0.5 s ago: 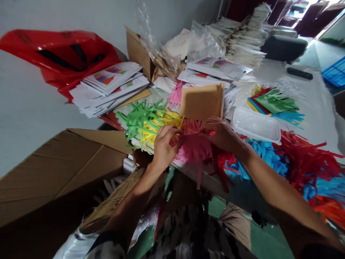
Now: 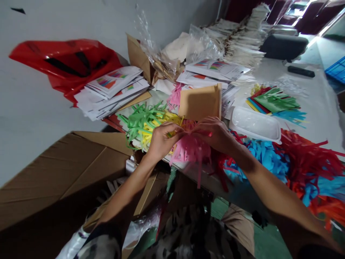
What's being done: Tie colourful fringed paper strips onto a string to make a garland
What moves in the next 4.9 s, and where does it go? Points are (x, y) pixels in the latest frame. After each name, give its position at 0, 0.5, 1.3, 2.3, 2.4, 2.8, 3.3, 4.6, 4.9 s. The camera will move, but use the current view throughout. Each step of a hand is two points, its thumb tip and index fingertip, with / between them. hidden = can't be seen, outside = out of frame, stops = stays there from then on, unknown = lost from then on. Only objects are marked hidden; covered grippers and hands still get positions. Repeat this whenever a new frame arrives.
pink fringed paper strip: (191, 144) (186, 140) (226, 191) hidden hidden outside (270, 214) (261, 204) (261, 204)
left hand: (186, 132)/(184, 135) (168, 121)/(170, 123) (207, 160)/(190, 133) unknown
right hand: (192, 134)/(190, 134) (191, 124)/(190, 125) (249, 157)/(239, 166) unknown

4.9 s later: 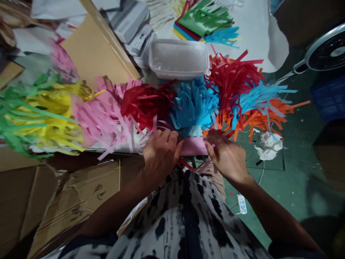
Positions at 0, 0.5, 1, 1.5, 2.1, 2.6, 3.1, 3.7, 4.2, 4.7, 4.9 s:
pink fringed paper strip: (193, 147) (202, 146) (195, 148) (201, 146) (197, 151) (192, 152) (195, 150) (198, 151) (196, 152) (197, 148) (197, 147)
left hand: (181, 141)/(177, 137) (198, 167)/(205, 153) (180, 165)/(186, 161) (200, 163)/(204, 153) (191, 167)/(198, 162) (181, 152)/(177, 155) (185, 150)/(187, 145) (188, 161)/(198, 155) (182, 161)/(188, 158) (196, 156)/(192, 153) (190, 151)/(186, 152)
right hand: (207, 141)/(208, 139) (269, 144)/(265, 131) (211, 161)/(204, 155) (212, 155)/(210, 153) (204, 165)/(201, 160) (208, 151)/(211, 153) (206, 151)/(209, 146) (212, 166)/(204, 160) (209, 155)/(205, 154) (206, 152)/(206, 151) (209, 149)/(211, 148)

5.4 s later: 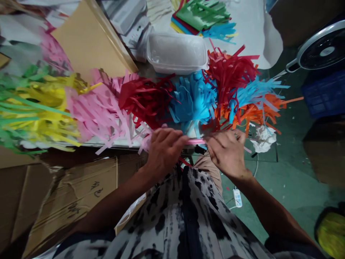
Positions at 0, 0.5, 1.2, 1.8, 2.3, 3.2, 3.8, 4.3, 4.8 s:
pink fringed paper strip: (195, 142) (189, 143) (194, 140) (193, 138) (187, 140) (202, 138) (193, 175) (236, 169) (215, 164)
left hand: (187, 144)/(189, 139) (165, 144)/(173, 143) (187, 140)/(184, 140) (186, 138)/(183, 139) (165, 143)/(177, 143) (207, 143)/(203, 145) (238, 160)/(224, 155) (278, 156)/(252, 151) (259, 145)/(237, 137)
right hand: (207, 142)/(204, 140) (217, 149)/(207, 144) (204, 140)/(206, 142) (206, 144)/(198, 141) (207, 148)/(199, 143) (217, 140)/(205, 138) (235, 140)/(227, 137) (279, 124)/(264, 139) (253, 113)/(243, 113)

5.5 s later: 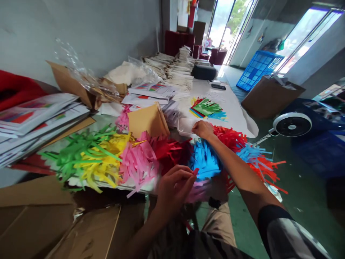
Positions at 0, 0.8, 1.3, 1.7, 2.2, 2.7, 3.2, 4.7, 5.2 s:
pink fringed paper strip: (197, 189) (200, 200) (208, 206) (209, 211) (208, 207) (208, 204) (211, 197) (231, 136) (229, 142)
left hand: (195, 177)/(196, 183) (207, 183)/(205, 183) (221, 192)/(217, 192) (226, 195)/(221, 197) (226, 195)/(225, 197) (225, 193)/(228, 196) (226, 192)/(226, 196) (136, 164)/(140, 153) (134, 181)/(142, 178)
right hand: (193, 131)/(193, 130) (207, 179)/(206, 179) (221, 185)/(219, 185) (228, 186)/(226, 192) (227, 187)/(223, 188) (228, 189)/(226, 191) (233, 188)/(232, 190) (226, 156)/(218, 147) (146, 145)/(151, 146)

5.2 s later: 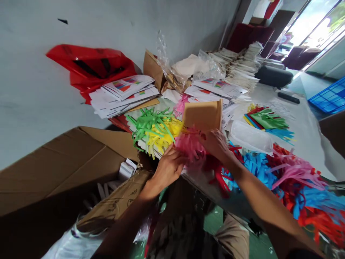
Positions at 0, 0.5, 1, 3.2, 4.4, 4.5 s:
pink fringed paper strip: (190, 145) (189, 146) (193, 147) hidden (261, 220) (261, 221)
left hand: (184, 162)/(189, 163) (182, 138)/(184, 136) (188, 135)/(186, 137) unknown
right hand: (198, 135)/(200, 138) (201, 134)/(203, 137) (200, 136)/(202, 131) outside (265, 246)/(256, 225) (267, 247)/(256, 228)

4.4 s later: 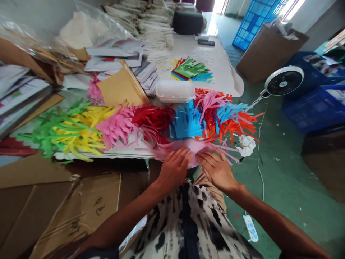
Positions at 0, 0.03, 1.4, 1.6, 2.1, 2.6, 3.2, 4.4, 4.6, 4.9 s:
left hand: (186, 164)/(194, 154) (185, 165)/(194, 155) (184, 156)/(184, 159) (182, 151)/(182, 154) (191, 155)/(193, 155) (185, 155)/(185, 158) (186, 152)/(183, 156) (182, 146)/(179, 142) (186, 157)/(193, 149) (194, 166)/(198, 155)
right hand: (202, 165)/(193, 156) (203, 165)/(194, 158) (205, 157)/(205, 158) (208, 157)/(207, 158) (209, 158)/(207, 159) (209, 156)/(206, 156) (206, 154)/(205, 154) (204, 152)/(206, 153) (204, 150)/(205, 150) (207, 152)/(205, 145)

